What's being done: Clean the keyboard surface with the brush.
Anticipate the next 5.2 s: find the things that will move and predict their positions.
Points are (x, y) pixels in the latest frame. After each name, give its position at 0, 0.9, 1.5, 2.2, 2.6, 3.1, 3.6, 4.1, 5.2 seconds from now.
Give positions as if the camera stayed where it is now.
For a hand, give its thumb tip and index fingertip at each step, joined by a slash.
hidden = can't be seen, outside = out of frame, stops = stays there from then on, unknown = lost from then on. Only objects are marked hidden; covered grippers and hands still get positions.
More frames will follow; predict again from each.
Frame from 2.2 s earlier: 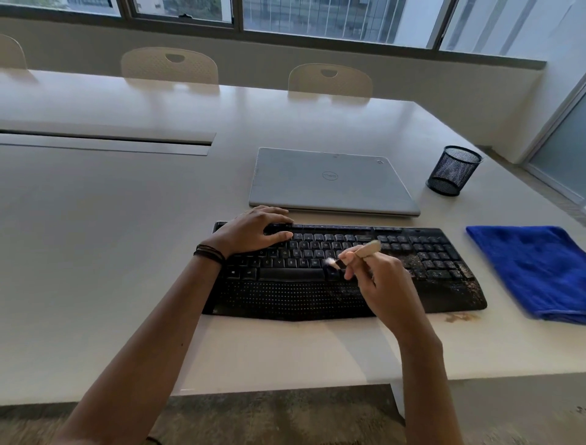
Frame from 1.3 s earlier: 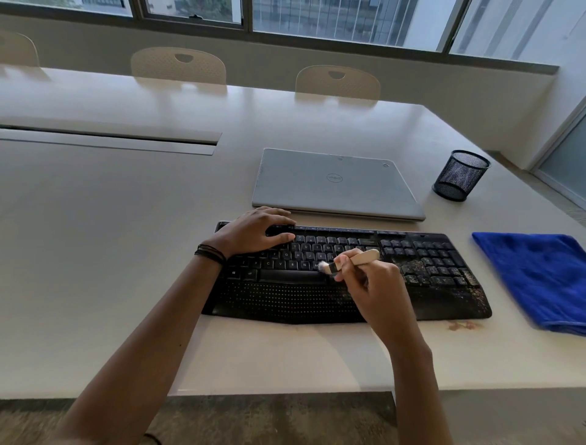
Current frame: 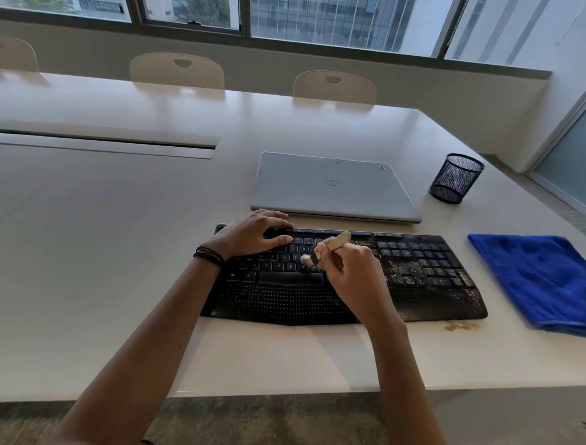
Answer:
small wooden-handled brush: (325, 249) (339, 247) (380, 258) (358, 266) (358, 264) (355, 261) (373, 259) (363, 269) (396, 271)
left hand: (290, 238)/(293, 227) (291, 238)/(292, 227) (292, 239)/(293, 228) (299, 241)/(302, 232) (299, 244)/(304, 232) (301, 244)/(304, 234) (303, 243)/(307, 239) (304, 244)/(307, 239) (306, 251)/(312, 238)
right hand: (319, 244)/(320, 258) (331, 241)/(328, 255) (371, 253)/(366, 267) (351, 262)/(342, 271) (349, 259)/(347, 275) (346, 257)/(338, 266) (365, 256)/(356, 257) (354, 268)/(345, 268) (387, 267)/(381, 281)

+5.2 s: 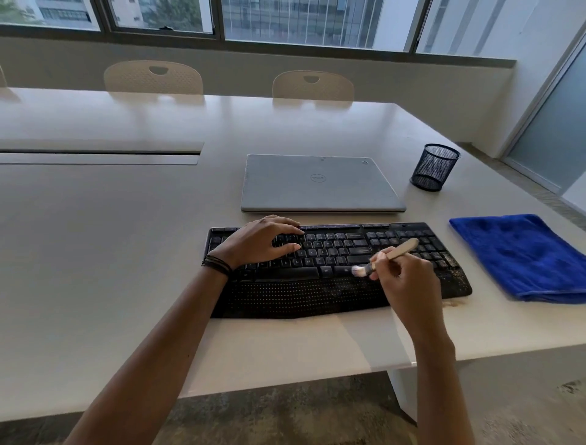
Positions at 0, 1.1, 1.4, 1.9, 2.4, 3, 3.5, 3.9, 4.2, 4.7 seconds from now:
small wooden-handled brush: (385, 258) (408, 257) (413, 254) (424, 259) (389, 256) (366, 248) (372, 246) (389, 251) (401, 250) (385, 234)
left hand: (300, 246)/(304, 234) (297, 245)/(303, 232) (299, 244)/(303, 234) (298, 245)/(303, 234) (298, 245)/(302, 235) (299, 244)/(302, 234) (300, 245)/(302, 235) (304, 246)/(308, 230) (324, 250)/(329, 226) (330, 248)/(332, 218)
right hand: (377, 255)/(372, 269) (403, 251)/(391, 262) (408, 246)/(395, 255) (419, 252)/(409, 264) (382, 250)/(376, 263) (359, 248)/(356, 248) (363, 244)/(360, 253) (378, 248)/(375, 260) (391, 248)/(387, 257) (376, 234)/(365, 233)

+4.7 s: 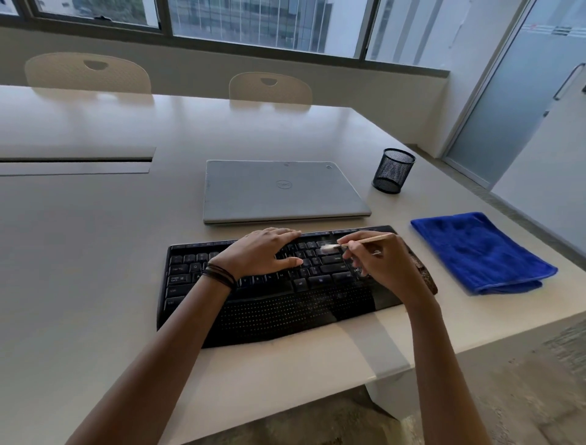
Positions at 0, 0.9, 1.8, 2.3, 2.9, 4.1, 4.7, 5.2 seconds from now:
small wooden-handled brush: (357, 242) (359, 245) (401, 269) (407, 270) (406, 266) (418, 261) (403, 256) (385, 250)
right hand: (348, 243)/(338, 242) (355, 245)/(346, 250) (390, 257)/(381, 274) (399, 258)/(389, 275) (397, 252)/(388, 269) (410, 251)/(400, 261) (389, 252)/(388, 252) (371, 246)/(371, 253)

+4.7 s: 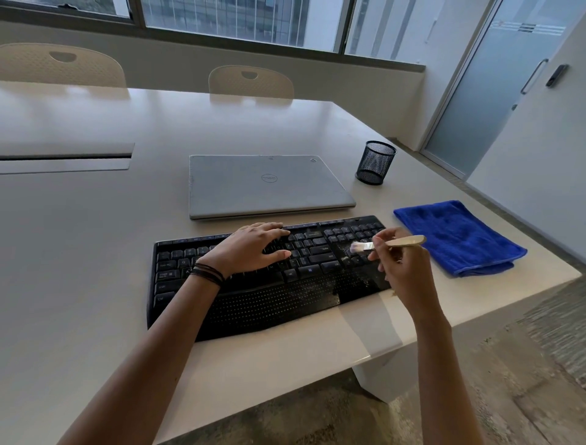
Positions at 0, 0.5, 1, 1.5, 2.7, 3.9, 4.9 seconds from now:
small wooden-handled brush: (388, 243) (370, 238) (373, 239) (368, 239) (369, 240) (361, 237) (368, 251)
right hand: (375, 239)/(374, 240) (357, 235)/(358, 241) (363, 236)/(363, 243) (357, 235)/(357, 243) (360, 232)/(359, 241) (350, 232)/(351, 238) (358, 248)/(353, 256)

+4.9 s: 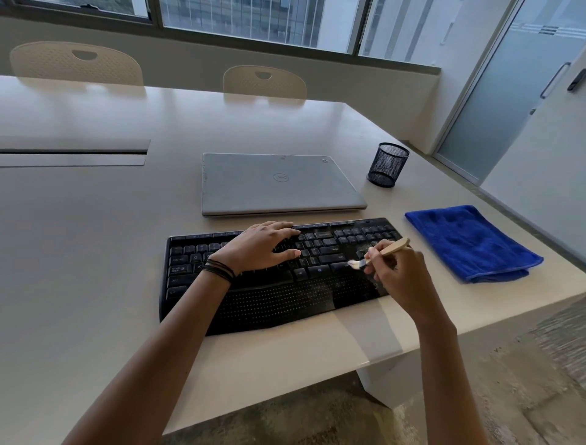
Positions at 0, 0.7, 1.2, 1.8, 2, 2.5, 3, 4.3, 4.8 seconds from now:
small wooden-handled brush: (379, 253) (381, 230) (397, 232) (394, 230) (400, 235) (413, 237) (389, 236) (388, 249) (383, 256)
right hand: (368, 250)/(364, 257) (371, 227)/(370, 230) (389, 226)/(386, 231) (384, 226)/(384, 229) (391, 232)/(390, 238) (403, 231)/(399, 240) (379, 233)/(379, 237) (376, 248)/(372, 247) (369, 255)/(365, 258)

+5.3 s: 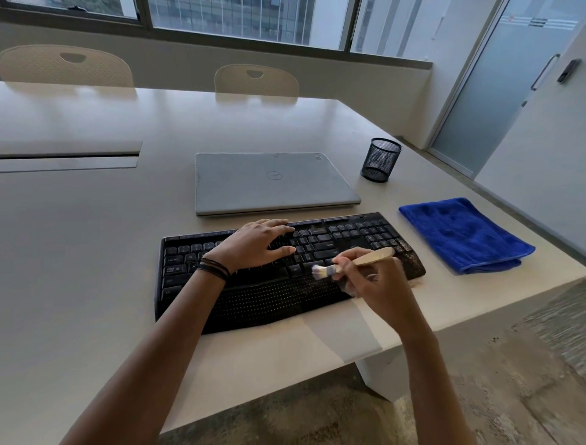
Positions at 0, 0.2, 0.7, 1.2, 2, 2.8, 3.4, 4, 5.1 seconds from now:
small wooden-handled brush: (353, 262) (312, 272) (326, 275) (407, 267) (378, 269) (405, 268) (414, 235) (370, 217) (359, 218)
left hand: (294, 248)/(295, 224) (294, 248)/(296, 225) (294, 248)/(295, 225) (292, 247)/(294, 225) (292, 248)/(294, 226) (293, 248)/(294, 226) (313, 239)/(311, 216) (327, 232)/(320, 212) (321, 230)/(316, 213)
right hand: (339, 262)/(333, 263) (298, 275)/(301, 277) (315, 277)/(317, 282) (397, 263)/(398, 269) (367, 266)/(364, 274) (395, 264)/(390, 267) (404, 232)/(402, 227) (361, 214)/(359, 221) (349, 218)/(347, 224)

